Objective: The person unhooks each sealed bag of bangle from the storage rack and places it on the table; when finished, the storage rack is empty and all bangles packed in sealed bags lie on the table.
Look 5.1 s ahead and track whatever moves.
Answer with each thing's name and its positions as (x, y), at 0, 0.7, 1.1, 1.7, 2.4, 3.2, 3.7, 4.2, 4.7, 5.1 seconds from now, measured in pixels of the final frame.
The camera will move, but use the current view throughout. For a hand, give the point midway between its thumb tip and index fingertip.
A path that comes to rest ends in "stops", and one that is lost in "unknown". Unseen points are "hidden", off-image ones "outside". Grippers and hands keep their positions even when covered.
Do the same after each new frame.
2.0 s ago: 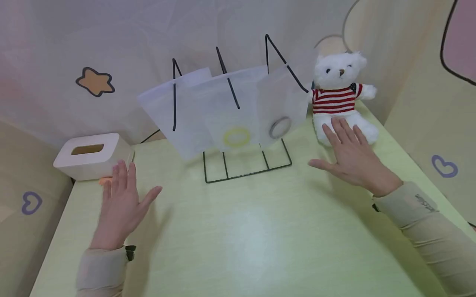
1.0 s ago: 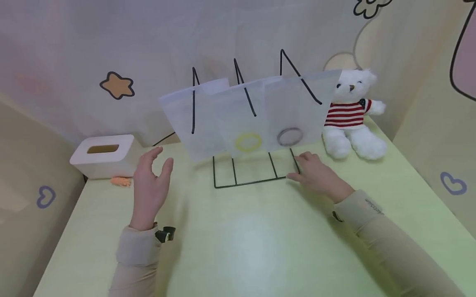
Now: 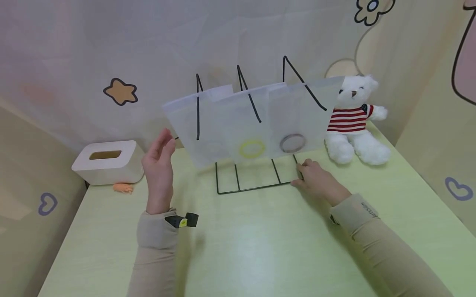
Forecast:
clear sealed bag with white bangle: (196, 128) (196, 128) (196, 128) (197, 128) (199, 128) (199, 130) (198, 133) (197, 136) (197, 144) (197, 149)
left hand: (177, 137) (178, 129) (178, 128) (176, 126) (180, 123) (182, 123) (182, 124) (180, 125) (179, 127) (177, 128)

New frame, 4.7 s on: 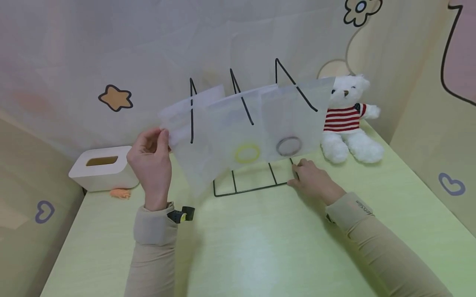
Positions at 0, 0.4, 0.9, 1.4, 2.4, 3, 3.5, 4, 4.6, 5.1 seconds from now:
clear sealed bag with white bangle: (193, 147) (193, 152) (194, 157) (195, 160) (200, 165) (200, 169) (200, 171) (199, 174) (198, 179) (198, 182)
left hand: (173, 131) (171, 132) (170, 134) (168, 139) (166, 146) (164, 149) (162, 152) (161, 154) (160, 157) (158, 159)

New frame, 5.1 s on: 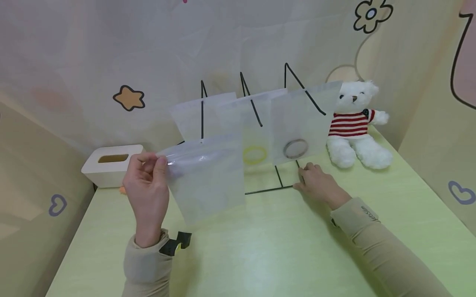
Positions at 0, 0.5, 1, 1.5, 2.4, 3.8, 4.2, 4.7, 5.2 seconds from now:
clear sealed bag with white bangle: (207, 181) (191, 196) (155, 211) (132, 243) (156, 231) (171, 247) (170, 248) (171, 249) (181, 250)
left hand: (170, 158) (146, 177) (104, 200) (69, 226) (98, 208) (142, 211) (145, 214) (149, 218) (145, 217)

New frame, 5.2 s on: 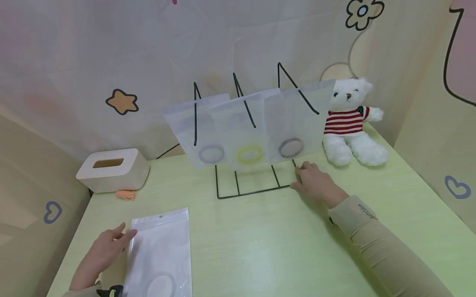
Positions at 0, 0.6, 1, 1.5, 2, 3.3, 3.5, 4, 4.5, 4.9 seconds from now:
left hand: (141, 221) (140, 175) (154, 147) (168, 135) (171, 129) (183, 129) (183, 127) stops

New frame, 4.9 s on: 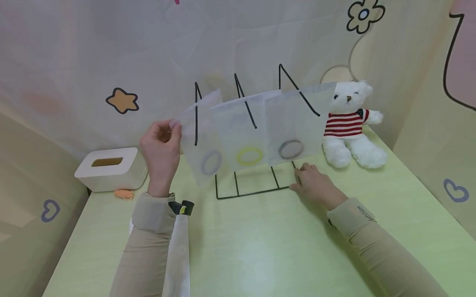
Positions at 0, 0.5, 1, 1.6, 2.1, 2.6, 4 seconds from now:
clear sealed bag with purple-gray bangle: (202, 139) (200, 144) (200, 148) (201, 153) (201, 158) (200, 161) (201, 169)
left hand: (185, 125) (183, 128) (182, 130) (181, 133) (178, 136) (176, 139) (173, 148)

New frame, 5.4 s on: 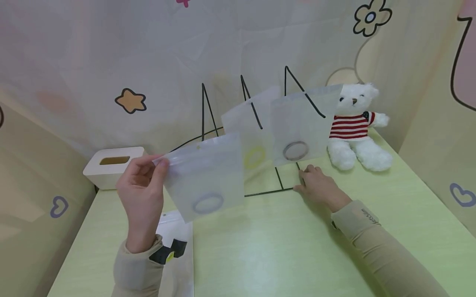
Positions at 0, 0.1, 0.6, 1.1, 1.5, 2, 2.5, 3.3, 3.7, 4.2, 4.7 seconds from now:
clear sealed bag with purple-gray bangle: (206, 177) (206, 179) (206, 198) (208, 217) (213, 228) (221, 232) (225, 251) stops
left hand: (173, 159) (171, 161) (167, 181) (165, 199) (178, 198) (194, 188) (205, 203) (201, 203) (206, 191) (225, 161) (231, 145)

